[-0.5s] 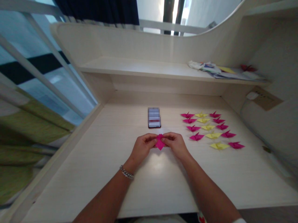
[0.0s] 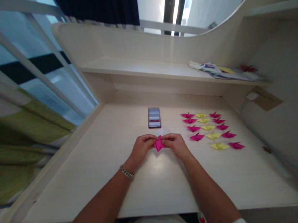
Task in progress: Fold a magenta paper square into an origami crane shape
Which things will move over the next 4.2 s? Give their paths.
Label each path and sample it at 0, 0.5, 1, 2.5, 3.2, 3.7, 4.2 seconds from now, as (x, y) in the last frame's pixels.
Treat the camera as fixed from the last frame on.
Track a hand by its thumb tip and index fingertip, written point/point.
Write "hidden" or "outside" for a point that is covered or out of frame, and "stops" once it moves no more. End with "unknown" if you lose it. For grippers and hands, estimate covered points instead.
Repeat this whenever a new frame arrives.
partly folded magenta origami paper: (159, 144) (159, 138) (160, 141) (158, 137) stops
left hand: (157, 141)/(159, 139) (162, 143)/(160, 140) (159, 141)/(160, 143) (157, 137)/(155, 135) (156, 139)/(156, 136) (157, 139)/(159, 133) (155, 137)/(156, 129)
right hand: (162, 142)/(161, 139) (163, 139)/(165, 136) (160, 141)/(160, 136) (160, 139)/(158, 137) (160, 141)/(156, 138) (165, 135)/(162, 132) (165, 136)/(163, 133)

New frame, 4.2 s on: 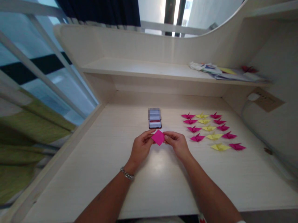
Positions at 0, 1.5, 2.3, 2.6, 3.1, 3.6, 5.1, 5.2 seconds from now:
partly folded magenta origami paper: (158, 138) (157, 145) (158, 144) (158, 144) (158, 146) (158, 143) (159, 147) (159, 147)
left hand: (156, 138)/(156, 130) (160, 142)/(164, 140) (158, 142)/(159, 137) (158, 140)/(159, 137) (159, 141)/(160, 138) (160, 140)/(163, 141) (162, 143)/(162, 147) (162, 144)/(163, 148)
right hand: (165, 137)/(163, 133) (162, 139)/(161, 142) (163, 140)/(160, 140) stops

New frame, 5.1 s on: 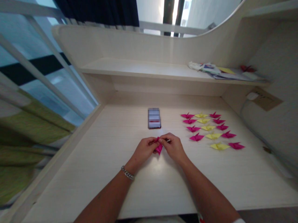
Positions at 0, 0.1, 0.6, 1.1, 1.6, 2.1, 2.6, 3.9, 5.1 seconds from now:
partly folded magenta origami paper: (158, 147) (159, 147) (156, 139) (155, 139) (153, 139) (151, 136) (151, 136) (151, 136) (159, 146)
left hand: (161, 143)/(162, 147) (162, 144)/(163, 147) (157, 137)/(157, 132) (158, 140)/(158, 133) (156, 137)/(156, 132) (153, 134)/(151, 130) (152, 134)/(150, 130) (154, 134)/(149, 131) (161, 145)/(163, 137)

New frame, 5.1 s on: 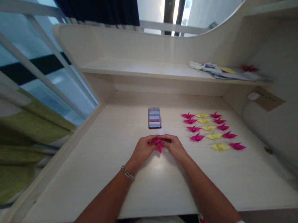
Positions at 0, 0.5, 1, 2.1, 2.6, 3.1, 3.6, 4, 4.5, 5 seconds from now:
partly folded magenta origami paper: (159, 146) (159, 144) (161, 139) (159, 140) (158, 143) (160, 146) (161, 151) stops
left hand: (161, 145)/(163, 137) (161, 144)/(158, 138) (156, 136)/(159, 137) (159, 138)/(158, 139) (159, 140)/(159, 141) (161, 144)/(162, 145) (163, 146)/(164, 147) stops
right hand: (160, 144)/(157, 138) (161, 142)/(159, 138) (162, 138)/(161, 138) (160, 139)/(158, 140) (159, 141)/(158, 142) (161, 140)/(159, 139) (161, 141)/(161, 140) (162, 139)/(161, 140) (163, 138)/(162, 140) (160, 141)/(161, 142)

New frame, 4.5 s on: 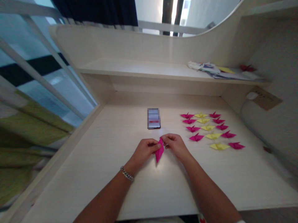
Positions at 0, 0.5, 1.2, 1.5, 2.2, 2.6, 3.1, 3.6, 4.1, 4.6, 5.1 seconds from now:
partly folded magenta origami paper: (160, 151) (160, 152) (159, 140) (160, 140) (163, 136) (163, 136) (158, 142) stops
left hand: (162, 146)/(162, 149) (162, 146)/(162, 149) (159, 141)/(160, 137) (160, 142)/(160, 137) (163, 146)/(161, 137) (162, 144)/(161, 139) (157, 141)/(157, 139) (157, 142)/(157, 140) (160, 142)/(158, 144) (161, 146)/(161, 148) (158, 143)/(157, 146)
right hand: (162, 138)/(161, 140) (160, 141)/(160, 143) (160, 140)/(160, 140) (160, 140)/(160, 139) (164, 135)/(163, 135) (163, 135)/(163, 134) (160, 141)/(159, 139) (162, 141)/(160, 139) (160, 141)/(160, 136) (159, 142)/(159, 142) (161, 140)/(161, 142)

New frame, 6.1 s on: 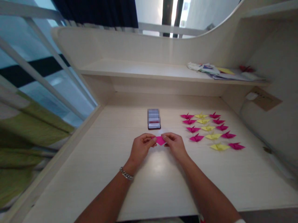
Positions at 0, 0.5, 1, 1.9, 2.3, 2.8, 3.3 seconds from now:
right hand: (163, 137)/(161, 137) (162, 138)/(161, 136) stops

